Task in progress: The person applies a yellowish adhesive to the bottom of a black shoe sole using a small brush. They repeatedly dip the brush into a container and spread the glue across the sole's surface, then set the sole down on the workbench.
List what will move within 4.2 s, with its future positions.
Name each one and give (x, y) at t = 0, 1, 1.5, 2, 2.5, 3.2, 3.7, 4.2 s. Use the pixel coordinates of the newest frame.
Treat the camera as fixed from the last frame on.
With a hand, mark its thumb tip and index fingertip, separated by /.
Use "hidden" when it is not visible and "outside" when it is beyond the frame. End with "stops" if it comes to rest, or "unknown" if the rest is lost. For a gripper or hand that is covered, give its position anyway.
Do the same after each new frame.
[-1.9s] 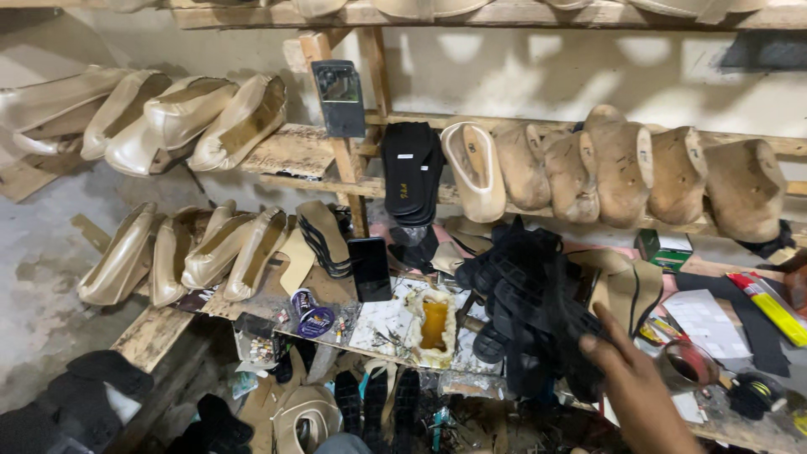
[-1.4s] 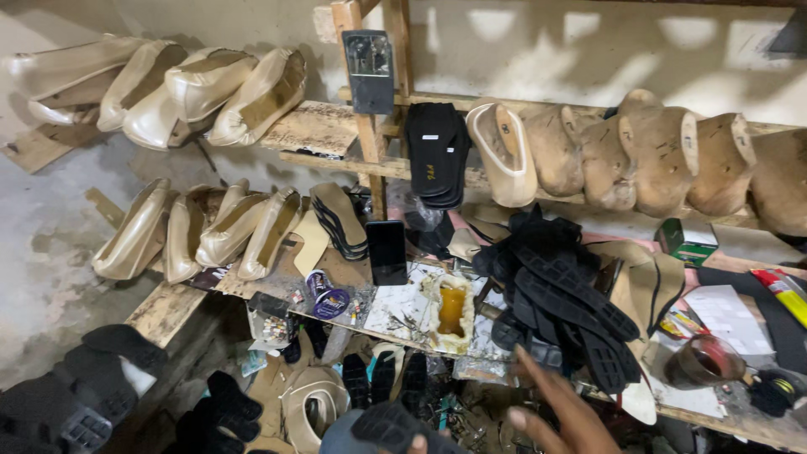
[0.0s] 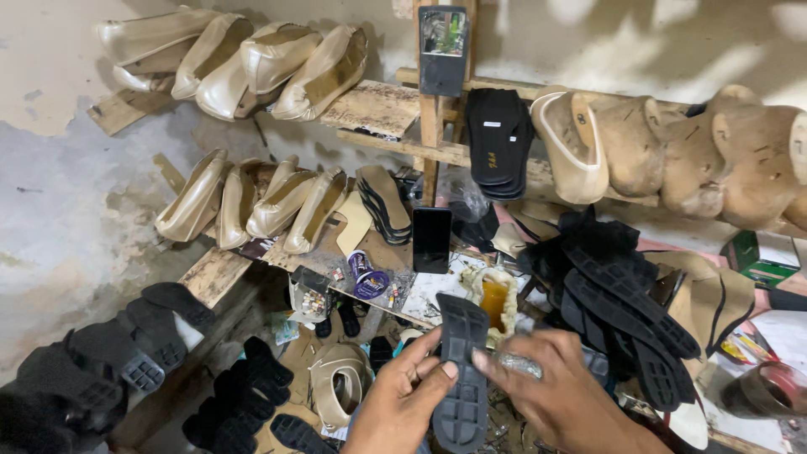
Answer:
black rubber shoe sole: (462, 372) (450, 353) (426, 353) (428, 355) (455, 349) (446, 388) (440, 398) (441, 382)
left hand: (450, 368)/(451, 331) (463, 384)/(425, 322) (464, 376)/(412, 334) (468, 376)/(414, 335) (471, 385)/(434, 341) (442, 366)/(403, 314) (445, 404)/(437, 373) (440, 384)/(427, 344)
right hand: (514, 393)/(485, 363) (521, 407)/(498, 392) (514, 418)/(504, 394) (517, 422)/(505, 395) (533, 408)/(502, 383) (488, 402)/(515, 332) (480, 344)/(492, 305) (475, 321)/(486, 317)

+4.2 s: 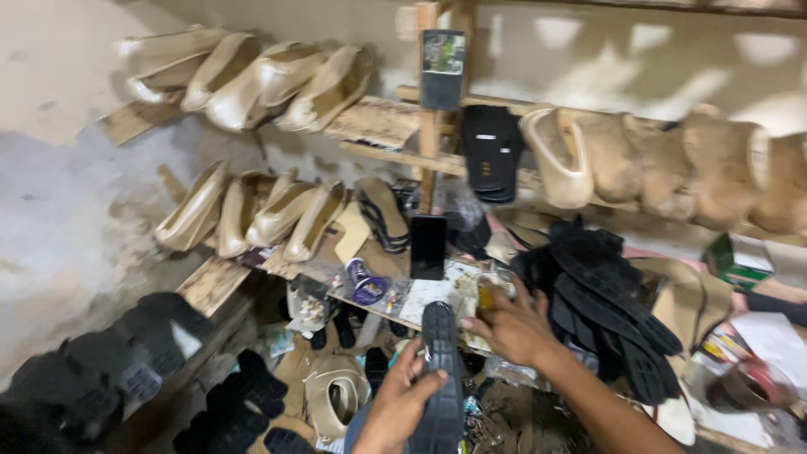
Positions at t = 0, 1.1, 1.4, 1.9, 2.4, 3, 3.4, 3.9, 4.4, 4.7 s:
black rubber shoe sole: (440, 378) (464, 366) (453, 368) (430, 365) (466, 363) (470, 371) (461, 361) (446, 342) (416, 324) (424, 323)
left hand: (439, 379)/(426, 343) (462, 380)/(454, 334) (452, 374)/(448, 338) (435, 384)/(421, 338) (469, 388)/(464, 334) (478, 399)/(465, 326) (468, 379)/(458, 327) (467, 362)/(444, 310) (461, 347)/(402, 305) (458, 345)/(409, 300)
right hand: (472, 319)/(481, 317) (520, 369)/(492, 357) (509, 373)/(481, 362) (483, 309)/(498, 315) (519, 352)/(491, 331) (521, 366)/(500, 351) (518, 388)/(496, 366) (525, 397)/(504, 383) (510, 408)/(499, 381) (490, 408)/(485, 393)

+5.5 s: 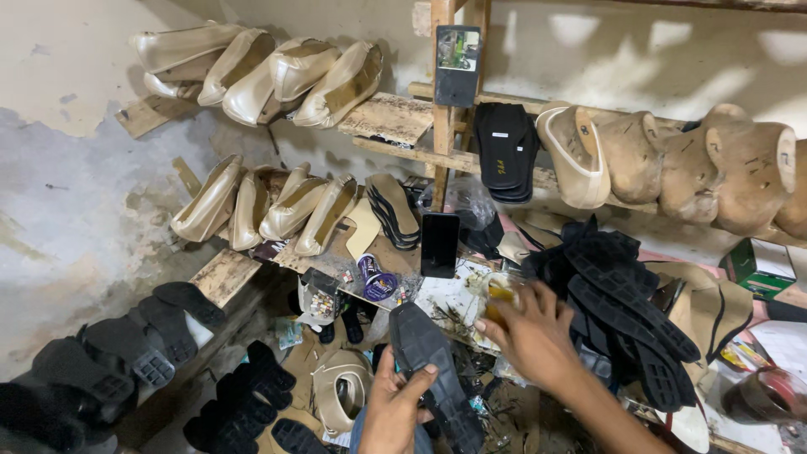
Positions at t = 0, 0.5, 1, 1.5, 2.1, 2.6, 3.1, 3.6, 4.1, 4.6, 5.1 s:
black rubber shoe sole: (432, 372) (439, 364) (476, 377) (470, 375) (460, 380) (465, 381) (454, 379) (429, 374) (430, 371) (421, 373) (450, 386)
left hand: (436, 370)/(417, 337) (440, 386)/(432, 330) (476, 401)/(472, 333) (473, 388)/(463, 326) (450, 363)/(438, 335) (460, 398)/(444, 331) (448, 392)/(430, 335) (390, 349)/(426, 330) (383, 351)/(427, 332) (375, 359)/(418, 334) (406, 349)/(461, 331)
right hand: (477, 334)/(490, 308) (496, 328)/(484, 319) (534, 351)/(502, 333) (532, 382)/(507, 370) (535, 386)/(495, 361) (525, 355)/(469, 330) (507, 384)/(456, 361) (481, 338)/(487, 312) (495, 309)/(499, 299) (492, 311)/(496, 317) (519, 375)/(455, 345)

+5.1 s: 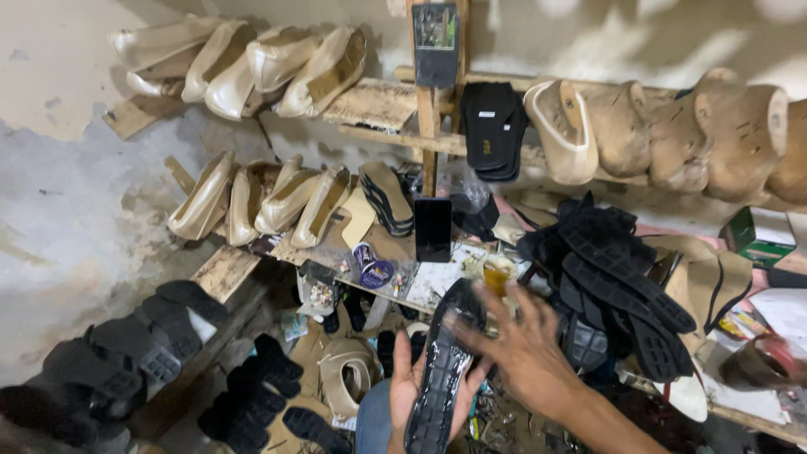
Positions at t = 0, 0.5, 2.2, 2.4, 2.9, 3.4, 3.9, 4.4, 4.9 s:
black rubber shoe sole: (443, 368) (436, 367) (253, 384) (71, 371) (105, 353) stops
black rubber shoe sole: (627, 276) (627, 276) hidden hidden (597, 262) (581, 297) (406, 370) (404, 362) (450, 355)
left hand: (397, 334)/(450, 314) (390, 332)/(441, 315) (193, 386)/(232, 351) (35, 381)/(59, 352) (286, 389)/(291, 392) (501, 367)/(510, 351) (400, 377)/(404, 357) (399, 368)/(404, 339) (442, 368)/(445, 335)
right hand: (512, 354)/(446, 327) (482, 384)/(428, 378) unknown

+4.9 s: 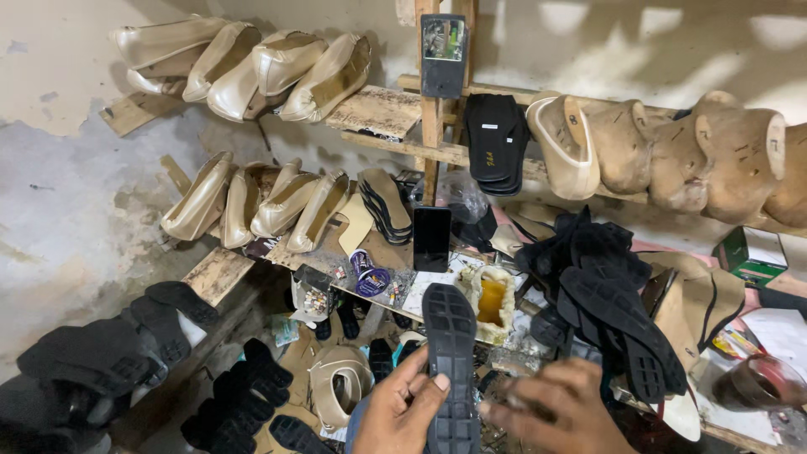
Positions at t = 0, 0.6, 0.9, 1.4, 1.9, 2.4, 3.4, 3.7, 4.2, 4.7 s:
black rubber shoe sole: (450, 368) (452, 378) (440, 361) (417, 345) (471, 333) (446, 377) (464, 378) (463, 381) (455, 374) (427, 374)
left hand: (441, 381)/(443, 347) (446, 383)/(434, 343) (436, 369)/(415, 334) (455, 366)/(385, 333) (445, 370)/(398, 311) (449, 380)/(438, 348) (463, 413)/(455, 355) (460, 417)/(454, 356) (453, 409)/(448, 344) (435, 400)/(422, 354)
right hand: (500, 418)/(478, 399) (520, 403)/(491, 389) (506, 413)/(482, 397) (512, 424)/(496, 394) (528, 397)/(533, 354) (471, 403)/(481, 334) (528, 359)/(497, 334) (537, 361)/(498, 347) (523, 383)/(474, 361) (468, 327)/(491, 317)

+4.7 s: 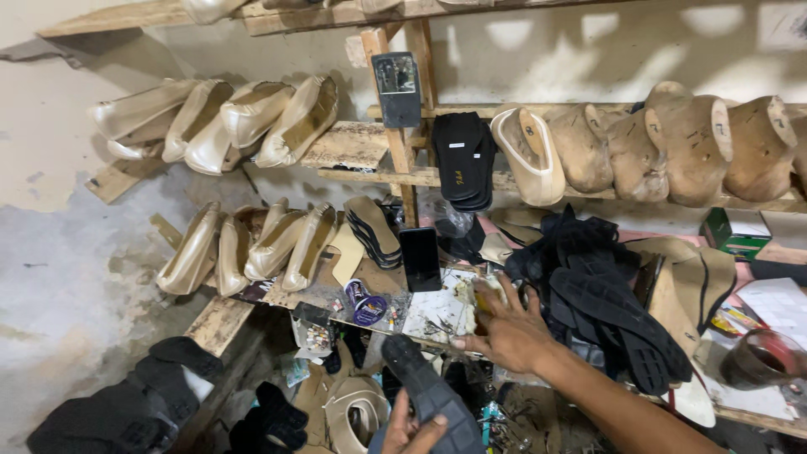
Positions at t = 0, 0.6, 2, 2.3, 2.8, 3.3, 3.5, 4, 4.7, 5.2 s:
black rubber shoe sole: (431, 397) (457, 387) (455, 399) (434, 386) (421, 378) (403, 375) (398, 374) (404, 348) (447, 404) (445, 396)
left hand: (442, 423)/(424, 377) (464, 429)/(456, 368) (471, 425)/(445, 351) (452, 406)/(419, 344) (452, 401)/(403, 341) (439, 393)/(372, 360) (431, 386)/(363, 371) (401, 379)/(357, 335) (439, 375)/(430, 343) (449, 406)/(432, 354)
right hand: (462, 345)/(485, 330) (507, 372)/(468, 365) (530, 396)/(497, 383) (504, 431)/(484, 414) (524, 419)/(483, 393) (525, 413)/(480, 388) (504, 438)/(473, 413) (494, 361)/(495, 332) (507, 385)/(476, 377) (505, 391)/(470, 364)

